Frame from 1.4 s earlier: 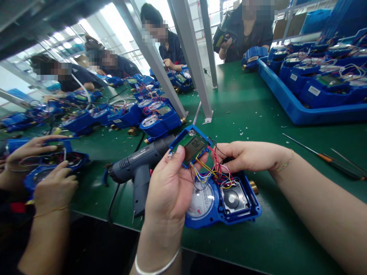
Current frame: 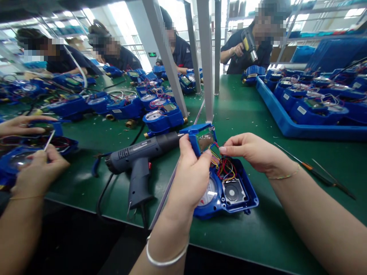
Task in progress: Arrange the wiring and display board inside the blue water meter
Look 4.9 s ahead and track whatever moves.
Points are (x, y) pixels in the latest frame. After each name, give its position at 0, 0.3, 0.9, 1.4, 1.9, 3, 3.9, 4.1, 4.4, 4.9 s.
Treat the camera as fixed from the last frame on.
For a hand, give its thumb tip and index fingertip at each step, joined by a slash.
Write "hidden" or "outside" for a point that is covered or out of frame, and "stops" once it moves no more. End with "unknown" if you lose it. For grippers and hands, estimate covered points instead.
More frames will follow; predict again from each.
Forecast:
LCD display board in blue frame: (202, 138) (204, 141) (203, 141) (206, 142) (208, 141) (212, 140) (207, 140) (200, 141) (193, 145) (188, 150)
blue water meter body: (221, 191) (221, 191) (221, 191) (221, 191) (221, 191) (221, 191) (221, 191) (221, 191) (220, 194) (209, 192)
bundle of coloured wires: (222, 163) (221, 164) (222, 164) (224, 165) (223, 164) (224, 164) (222, 164) (222, 164) (222, 164) (214, 164)
left hand: (212, 152)/(201, 136) (210, 151)/(205, 136) (209, 151)/(203, 137) (221, 156)/(209, 139) (224, 161)/(211, 138) (227, 162)/(213, 136) (204, 148)/(201, 138) (201, 150)/(195, 140) (196, 153)/(191, 144) (193, 167)/(189, 157)
right hand: (217, 151)/(225, 156) (222, 150)/(227, 148) (226, 169)/(219, 165) (229, 158)/(226, 161) (228, 159)/(224, 161) (265, 128)/(270, 133) (241, 164)/(235, 167) (237, 166)/(231, 150) (234, 210)/(239, 179) (219, 192)/(213, 185)

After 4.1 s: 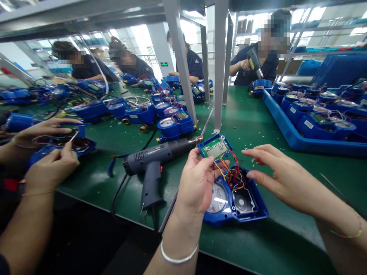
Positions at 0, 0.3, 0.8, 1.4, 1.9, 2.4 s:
LCD display board in blue frame: (215, 148) (209, 152) (204, 156) (203, 156) (205, 159) (201, 157)
blue water meter body: (231, 198) (231, 199) (221, 197) (218, 187) stops
bundle of coloured wires: (231, 170) (231, 170) (225, 170) (222, 169) (222, 169) (218, 165)
left hand: (216, 156)/(211, 147) (212, 159)/(207, 151) (209, 172)/(204, 163) (209, 169)/(205, 149) (211, 172)/(204, 150) (207, 169)/(199, 147)
right hand: (248, 174)/(243, 158) (245, 216)/(250, 186) (231, 197)/(225, 190) (220, 185)/(214, 187) (225, 183)/(219, 181) (293, 159)/(291, 150)

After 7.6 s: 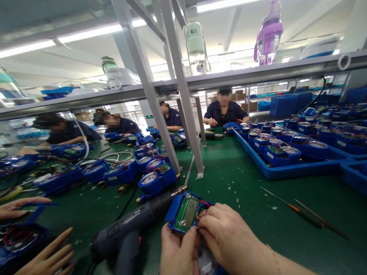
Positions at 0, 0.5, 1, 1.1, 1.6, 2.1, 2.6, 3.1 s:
LCD display board in blue frame: (185, 212) (194, 209) (193, 212) (193, 214) (193, 214) (193, 215) (189, 213) (186, 213)
bundle of coloured wires: (201, 212) (209, 210) (209, 218) (209, 220) (210, 224) (209, 222) (207, 222) (207, 220)
left hand: (198, 221)/(182, 212) (205, 221)/(188, 212) (204, 224)/(189, 211) (204, 225)/(189, 212) (205, 224)/(188, 210) (209, 226)/(188, 211) (203, 223)/(184, 209) (200, 221)/(182, 208)
right hand: (205, 229)/(201, 236) (216, 224)/(212, 229) (218, 230)/(214, 238) (218, 230)/(216, 239) (219, 233)/(221, 242) (214, 228)/(216, 242) (218, 227)/(219, 239) (220, 228)/(221, 239)

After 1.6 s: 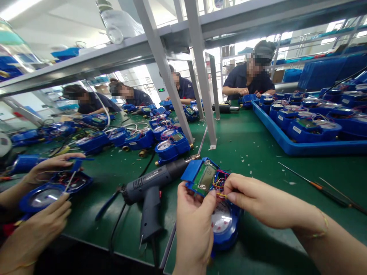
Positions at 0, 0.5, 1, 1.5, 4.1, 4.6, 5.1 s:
LCD display board in blue frame: (202, 176) (202, 177) (199, 176) (195, 175) hidden hidden hidden
bundle of coloured wires: (220, 187) (218, 185) (217, 185) (217, 183) (207, 176) stops
right hand: (229, 195)/(230, 203) (223, 191)/(225, 202) (228, 191)/(229, 201) (231, 192)/(231, 201) (220, 187)/(216, 187) (218, 187)/(214, 187) (217, 190)/(216, 191)

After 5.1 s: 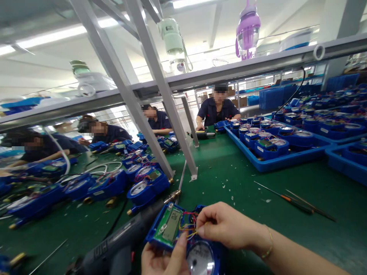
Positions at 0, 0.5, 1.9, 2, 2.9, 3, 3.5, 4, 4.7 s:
LCD display board in blue frame: hidden (170, 233) (176, 231) (175, 231) (173, 231) (173, 232) (176, 230) (174, 234) (166, 242)
bundle of coloured wires: (189, 225) (194, 232) (197, 233) (196, 233) (194, 232) (194, 232) (195, 232) (194, 235) (196, 240)
right hand: (200, 238)/(199, 239) (203, 241)/(201, 249) (203, 245)/(196, 248) (204, 242)/(199, 245) (202, 245)/(198, 251) (200, 245)/(198, 253) (198, 247)/(202, 262) (197, 251)/(202, 266) (211, 239)/(207, 252)

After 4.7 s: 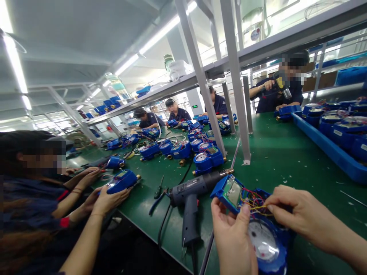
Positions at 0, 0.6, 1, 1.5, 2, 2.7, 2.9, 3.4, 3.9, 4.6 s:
LCD display board in blue frame: (231, 192) (233, 191) (237, 187) (239, 184) (239, 184) (241, 185) (242, 184) stops
bundle of coloured wires: (253, 203) (257, 202) (257, 202) (257, 198) (259, 196) (259, 196) (258, 196) (263, 197) (259, 199) (260, 202)
left hand: (247, 203)/(223, 192) (240, 201)/(224, 189) (238, 195)/(229, 181) (237, 193)/(229, 180) (240, 191)/(235, 185) (241, 191)/(235, 182) (241, 191)/(234, 181) (243, 192)/(237, 179) (242, 193)/(235, 179) (243, 195)/(232, 181)
right hand: (271, 209)/(266, 217) (298, 186)/(294, 174) (282, 196)/(269, 194) (270, 200)/(261, 199) (281, 188)/(274, 188) (277, 186)/(268, 180) (268, 195)/(262, 194) (274, 191)/(269, 191) (269, 199)/(264, 197) (272, 202)/(271, 203)

